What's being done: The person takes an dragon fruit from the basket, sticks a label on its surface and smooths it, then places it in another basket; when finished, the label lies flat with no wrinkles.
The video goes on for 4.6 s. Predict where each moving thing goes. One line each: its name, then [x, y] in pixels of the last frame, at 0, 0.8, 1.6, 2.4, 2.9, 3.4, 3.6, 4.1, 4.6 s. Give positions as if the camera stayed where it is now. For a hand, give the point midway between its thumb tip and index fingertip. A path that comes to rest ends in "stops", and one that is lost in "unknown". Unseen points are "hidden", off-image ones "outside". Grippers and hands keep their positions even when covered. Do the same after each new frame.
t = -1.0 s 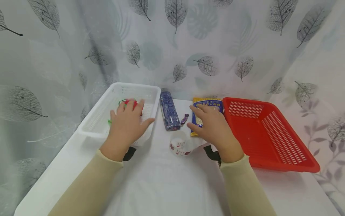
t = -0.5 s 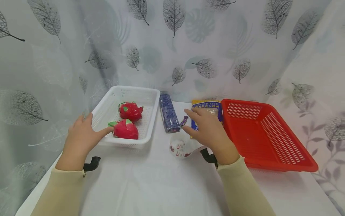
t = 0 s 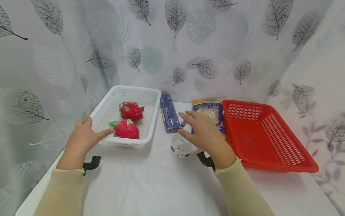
right hand: [180, 123] [155, 131] [121, 133] [128, 137] [131, 137] [131, 136] [129, 135] [129, 137] [129, 131]

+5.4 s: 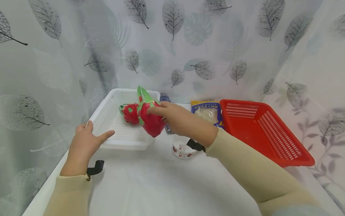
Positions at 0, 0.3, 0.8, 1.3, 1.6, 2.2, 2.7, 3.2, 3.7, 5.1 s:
red dragon fruit with green tips: [151, 118] [177, 122] [210, 142] [219, 156] [218, 159] [205, 160] [204, 157] [199, 156] stops
left hand: [102, 126] [102, 126] [102, 126] [101, 127] [101, 127] [101, 127] [101, 126] [102, 127] [105, 124] [193, 149]
right hand: [158, 121] [184, 126] [215, 146] [221, 159] [220, 161] [208, 157] [203, 155] [197, 154] [197, 156] [197, 128]

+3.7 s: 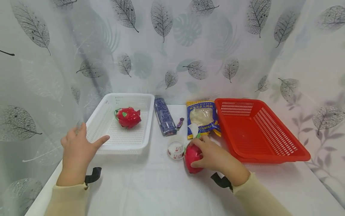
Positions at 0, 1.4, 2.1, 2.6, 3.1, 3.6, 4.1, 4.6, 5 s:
white strip of fruit stickers: [176, 151] hidden [185, 135] [182, 130] [178, 134] [179, 134] [179, 132] [183, 133] [184, 135]
white label with dragon fruit picture: hidden hidden hidden hidden hidden hidden [183, 115] [189, 119] [189, 119]
left hand: [98, 129] [188, 150] [182, 145] [181, 131] [179, 126] [181, 120] [184, 116] [188, 119] [189, 119]
right hand: [192, 157] [189, 129] [189, 130] [195, 126] [195, 127] [195, 126] [194, 115] stops

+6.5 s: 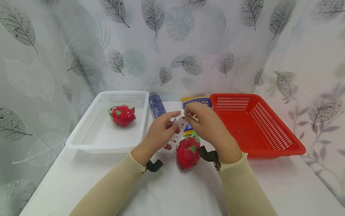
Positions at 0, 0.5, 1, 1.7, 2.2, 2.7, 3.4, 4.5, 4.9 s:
white strip of fruit stickers: [173, 137] [171, 136] [167, 150] hidden hidden hidden hidden hidden hidden
white label with dragon fruit picture: [182, 122] [186, 118] [189, 116] [189, 113] [190, 113] [197, 138] [189, 153] stops
left hand: [181, 119] [178, 117] [178, 128] [188, 141] [191, 152] stops
right hand: [186, 118] [190, 113] [192, 110] [193, 109] [193, 110] [198, 136] [188, 150] stops

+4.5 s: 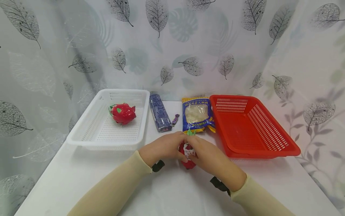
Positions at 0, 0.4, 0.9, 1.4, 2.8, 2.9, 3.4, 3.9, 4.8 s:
right hand: [187, 150] [186, 150] [185, 147] [187, 146] [189, 143] [189, 143] [190, 142] [194, 141] [184, 152]

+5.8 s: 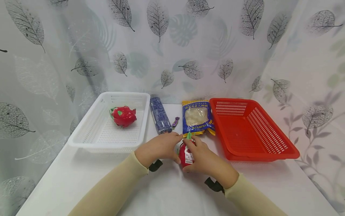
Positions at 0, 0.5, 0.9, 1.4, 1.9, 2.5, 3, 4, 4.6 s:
red dragon fruit with green tips: [187, 156] [189, 155] [192, 150] [200, 143] [220, 125] [240, 115] [242, 124] [250, 134] [255, 137]
white label with dragon fruit picture: [189, 155] [190, 156] [195, 153] [205, 146] [227, 130] [246, 116] [245, 122] [250, 131] [262, 138]
left hand: [184, 149] [184, 149] [184, 148] [188, 148] [209, 141] [230, 140] stops
right hand: [184, 155] [185, 156] [189, 152] [199, 144] [219, 127] [239, 116] [241, 125] [247, 136] [249, 134]

